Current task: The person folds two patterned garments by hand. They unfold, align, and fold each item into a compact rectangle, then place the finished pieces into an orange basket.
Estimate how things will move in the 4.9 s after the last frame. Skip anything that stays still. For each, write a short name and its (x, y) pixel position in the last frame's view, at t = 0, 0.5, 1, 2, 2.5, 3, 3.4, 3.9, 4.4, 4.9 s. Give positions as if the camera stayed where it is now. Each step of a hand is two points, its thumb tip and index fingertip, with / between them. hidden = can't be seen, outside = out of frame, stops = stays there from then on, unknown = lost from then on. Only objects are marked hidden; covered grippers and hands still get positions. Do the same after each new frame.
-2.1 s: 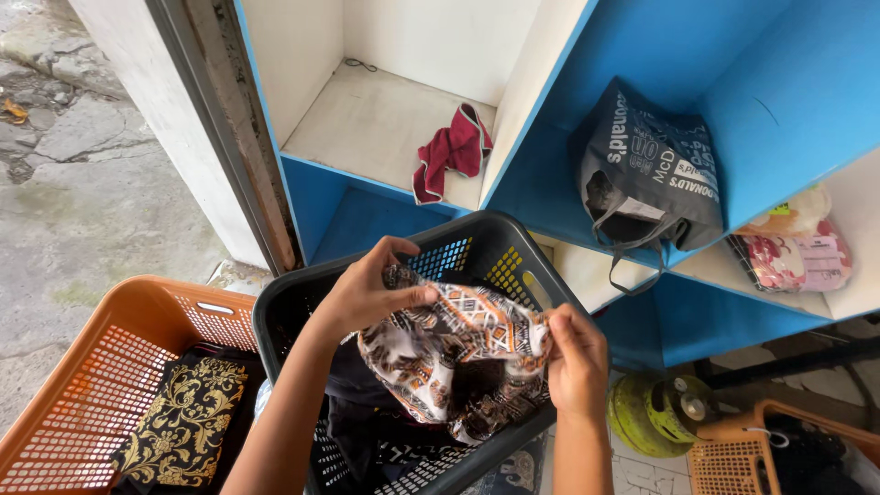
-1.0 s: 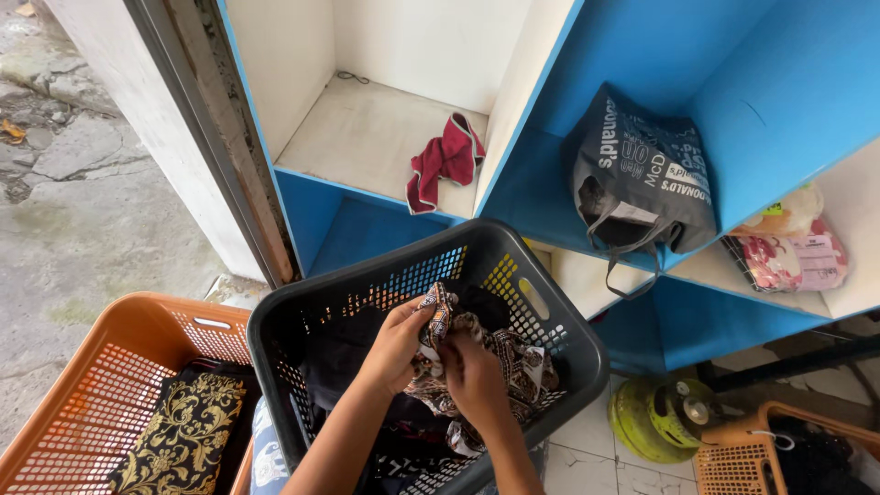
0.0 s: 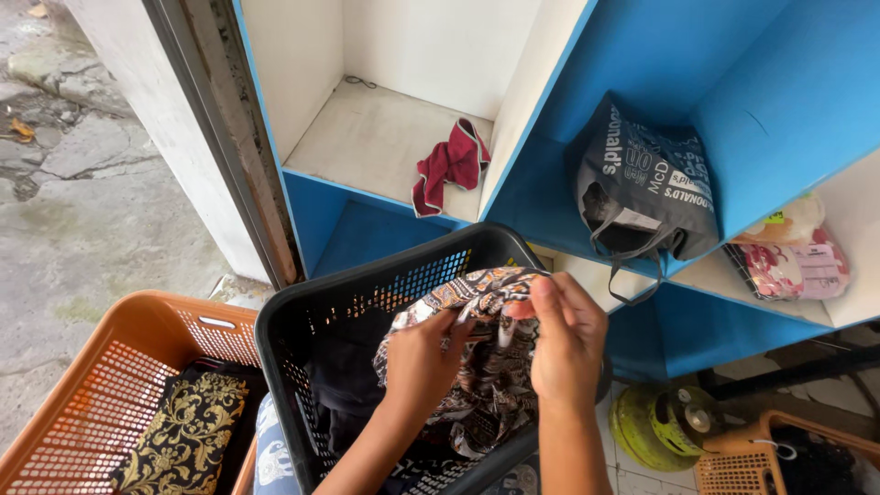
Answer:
white, brown and orange patterned garment: (470, 351) (447, 349) (469, 372) (477, 330) (483, 346) (469, 361) (470, 354) (452, 352) (452, 357) (463, 370)
left hand: (472, 326)/(459, 330) (387, 294)/(410, 280) (459, 312)/(456, 294) (407, 318)/(420, 311) (420, 315)/(443, 321) (440, 337)/(422, 328) (425, 309)/(443, 319) (384, 290)/(410, 283) (404, 303)/(393, 300) (428, 292)/(439, 318)
right hand: (541, 281)/(522, 288) (500, 301)/(493, 309) (483, 284)/(493, 289) (503, 309)/(493, 280) (437, 361)/(437, 359) (503, 317)/(498, 317) (449, 345)/(469, 321) (489, 355)/(503, 315) (516, 319)/(503, 306) (511, 314)/(513, 295)

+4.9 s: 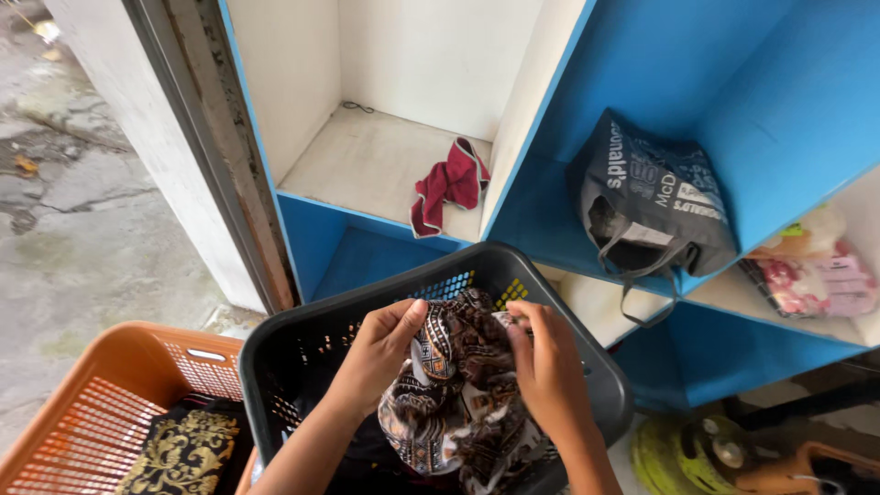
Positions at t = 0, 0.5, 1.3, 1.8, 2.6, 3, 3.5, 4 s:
white, brown and orange patterned garment: (461, 388) (445, 383) (444, 384) (430, 372) (535, 307) (436, 335) (422, 346) (438, 356)
left hand: (421, 305)/(435, 332) (397, 295)/(423, 305) (418, 327)/(439, 341) (408, 316)/(427, 315) (394, 283)/(405, 283) (427, 217)/(437, 223) (439, 276)/(416, 250) (410, 368)/(404, 364)
right hand: (509, 326)/(511, 306) (460, 382)/(446, 376) (446, 371)/(450, 378) (452, 384)/(480, 302) (747, 271)/(742, 250) (424, 421)/(435, 359) (449, 356)/(452, 352) (450, 401)/(464, 370)

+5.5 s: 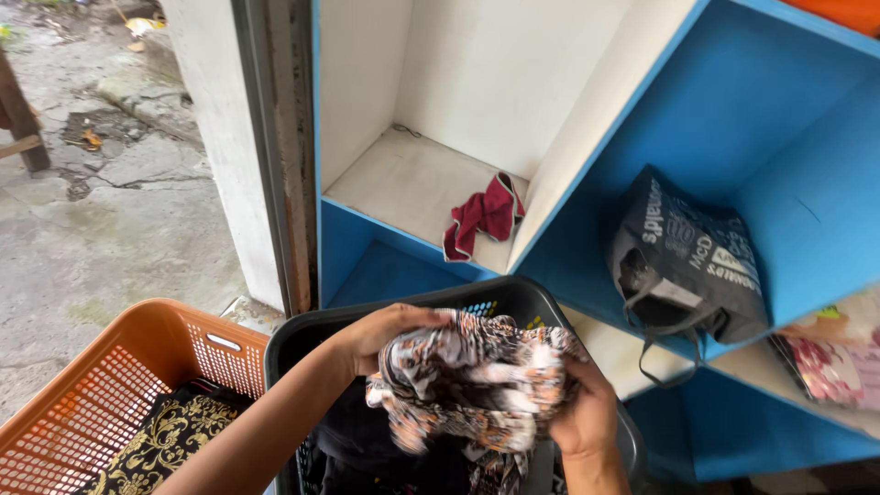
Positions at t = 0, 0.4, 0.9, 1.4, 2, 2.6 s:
white, brown and orange patterned garment: (470, 378) (487, 412) (460, 417) (508, 418) (453, 423) (460, 371)
left hand: (445, 318)/(460, 341) (486, 395)/(491, 395) (495, 357)/(504, 338) (463, 384)/(453, 359) (449, 320)/(475, 335) (363, 287)/(384, 307)
right hand: (562, 360)/(546, 347) (578, 359)/(562, 348) (492, 394)/(488, 380) (599, 353)/(577, 341) (486, 391)/(488, 379) (581, 342)/(568, 340)

